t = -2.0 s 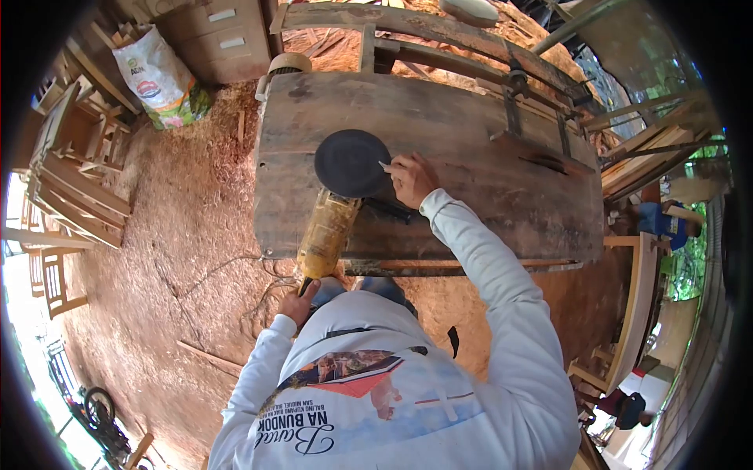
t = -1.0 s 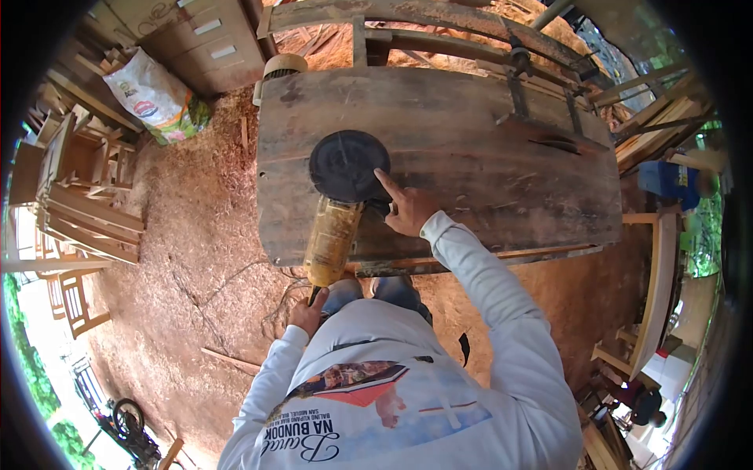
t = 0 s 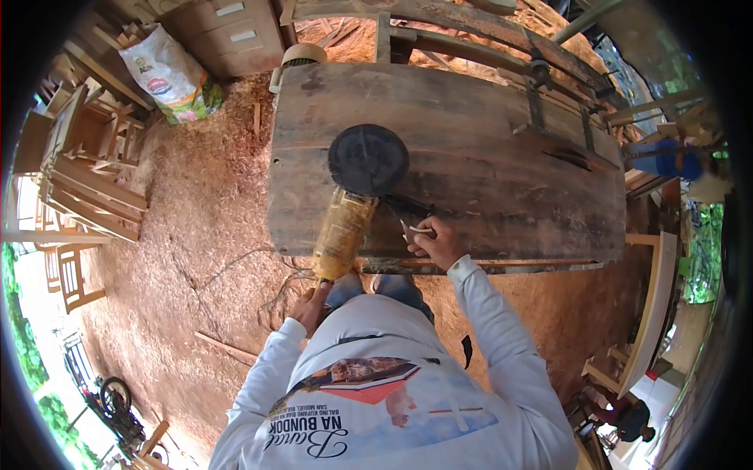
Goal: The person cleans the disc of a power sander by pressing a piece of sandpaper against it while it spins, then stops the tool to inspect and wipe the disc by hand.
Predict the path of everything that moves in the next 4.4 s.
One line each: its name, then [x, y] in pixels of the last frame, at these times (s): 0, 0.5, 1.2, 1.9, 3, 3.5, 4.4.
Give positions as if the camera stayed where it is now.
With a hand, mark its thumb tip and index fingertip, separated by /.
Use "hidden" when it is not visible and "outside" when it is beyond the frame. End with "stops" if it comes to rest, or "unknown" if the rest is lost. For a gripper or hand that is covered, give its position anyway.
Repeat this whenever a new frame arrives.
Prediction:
small reddish piece of sandpaper: [408, 234] [419, 230] [426, 189] [432, 158] [333, 148] [668, 103] [386, 157]
left hand: [322, 285]/[325, 296] [320, 284]/[326, 292] [327, 289]/[326, 297] [330, 286]/[324, 292] [332, 289]/[326, 290] stops
right hand: [418, 235]/[416, 232] [425, 232]/[422, 217] [430, 190]/[431, 177] [435, 157]/[434, 147] [341, 147]/[335, 148] [555, 114]/[549, 98] [397, 159]/[390, 157]

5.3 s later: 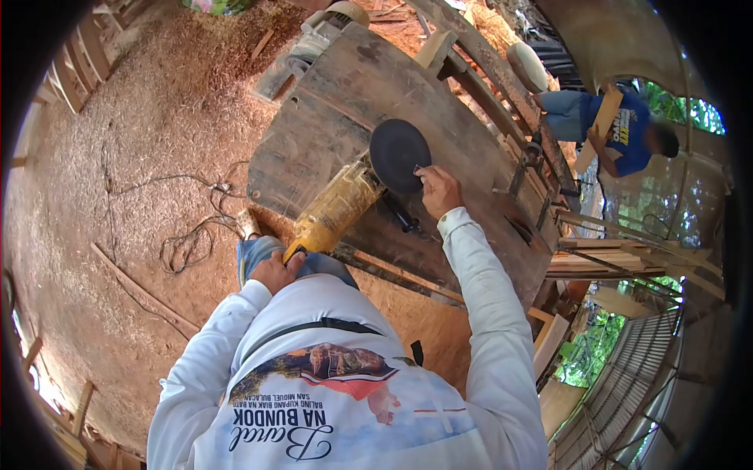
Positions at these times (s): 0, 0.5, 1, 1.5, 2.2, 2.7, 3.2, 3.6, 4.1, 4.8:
small reddish piece of sandpaper: [418, 169] [414, 171] [411, 164] [406, 158] [415, 165] [450, 171] [415, 167] [410, 165] [406, 159] [405, 157]
left hand: [302, 260]/[280, 259] [302, 265]/[299, 256] [302, 261]/[279, 257] [304, 265]/[290, 256] [303, 265]/[293, 257] [303, 262]/[288, 256] [299, 266]/[301, 256] stops
right hand: [427, 179]/[421, 174] [422, 180]/[417, 175] [420, 171]/[414, 167] [415, 166]/[409, 162] [422, 172]/[417, 169] [451, 178]/[448, 170] [423, 174]/[418, 169] [420, 173]/[414, 169] [417, 167]/[411, 163] [416, 167]/[409, 161]

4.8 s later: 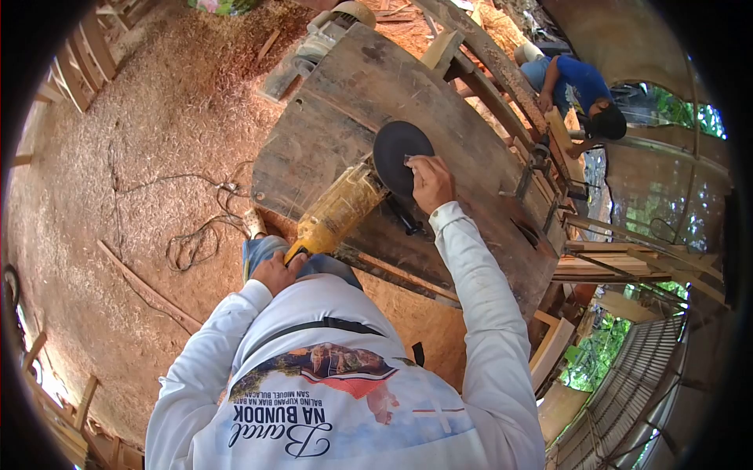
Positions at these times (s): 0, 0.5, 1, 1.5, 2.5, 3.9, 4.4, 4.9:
small reddish piece of sandpaper: [408, 160] [403, 159] [447, 174] [447, 172] [412, 159] stops
right hand: [420, 170]/[413, 164] [414, 167]/[408, 162] [458, 173]/[458, 161] [449, 175]/[450, 170] [423, 170]/[416, 162] stops

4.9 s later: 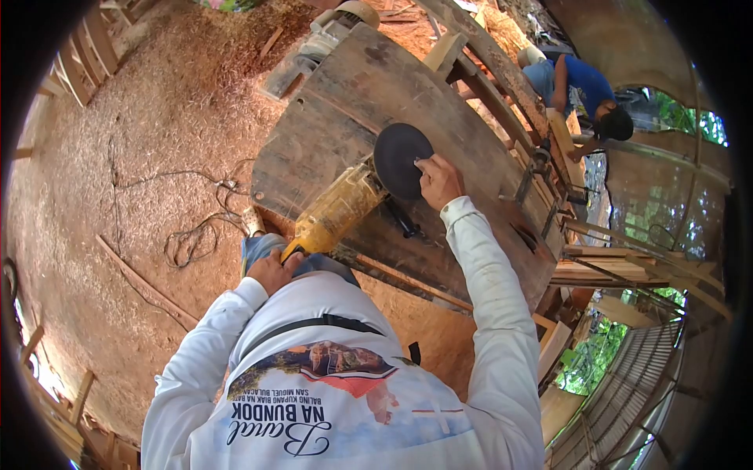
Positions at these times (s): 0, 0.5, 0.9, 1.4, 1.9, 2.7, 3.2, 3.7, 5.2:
small reddish piece of sandpaper: [418, 161] [415, 161] [415, 161] [414, 162] [421, 168] [434, 179] [458, 188] [438, 166] [428, 173]
right hand: [427, 173]/[419, 164] [423, 172]/[415, 163] [424, 174]/[416, 164] [424, 176]/[416, 165] [430, 182]/[423, 170] [441, 192]/[435, 182] [466, 192]/[465, 182] [447, 173]/[445, 163] [440, 183]/[434, 175]

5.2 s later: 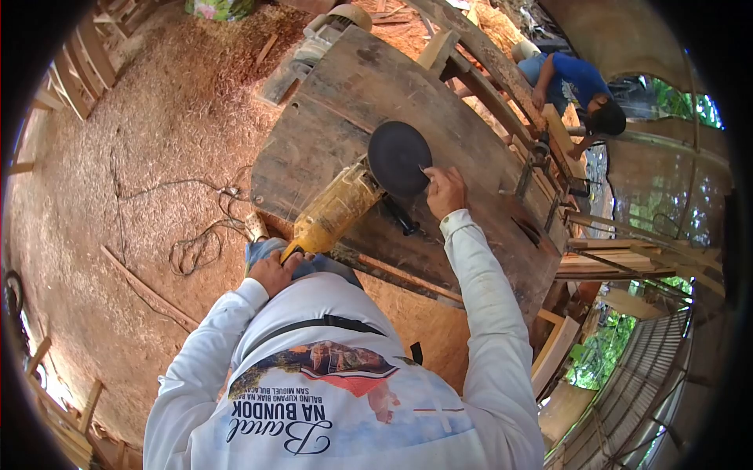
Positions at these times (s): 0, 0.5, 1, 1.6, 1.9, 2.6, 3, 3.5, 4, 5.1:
yellow power sander with black disc: [354, 192] [353, 192] [354, 189] [329, 198] stops
small reddish piece of sandpaper: [424, 169] [433, 160] [429, 153] [409, 147] [366, 147] [354, 154] [353, 152] [351, 152] [352, 154] [360, 148]
left hand: [296, 262]/[299, 252] [296, 262]/[299, 252] [297, 257]/[283, 263] [297, 282]/[288, 288] [308, 292]/[305, 286] stops
right hand: [436, 178]/[429, 172] [445, 173]/[438, 159] [442, 170]/[436, 157] [422, 158]/[414, 148] [386, 154]/[372, 148] [369, 159]/[357, 157] [371, 158]/[357, 154] [369, 158]/[355, 155] [369, 157]/[357, 156] [377, 153]/[365, 148]

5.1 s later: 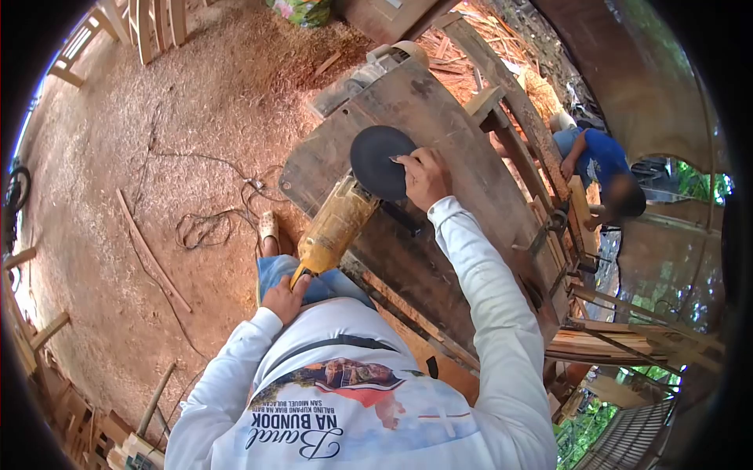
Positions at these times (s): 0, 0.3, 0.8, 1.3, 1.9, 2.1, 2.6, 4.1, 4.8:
small reddish piece of sandpaper: [397, 159] [395, 161] [395, 160] [405, 162] [447, 158] [447, 163] [443, 164] [392, 156] [400, 160]
left hand: [306, 287]/[307, 279] [307, 287]/[307, 280] [307, 284]/[305, 280] [306, 280]/[300, 280] [306, 278]/[292, 287] [306, 284]/[299, 280] [305, 289]/[306, 278] [306, 285]/[301, 278] [304, 285]/[308, 275]
right hand: [411, 168]/[402, 159] [406, 172]/[395, 164] [406, 168]/[396, 163] [415, 173]/[406, 166] [459, 160]/[458, 148] [457, 164]/[457, 155] [451, 166]/[455, 154] [404, 167]/[397, 162] [414, 171]/[407, 166]

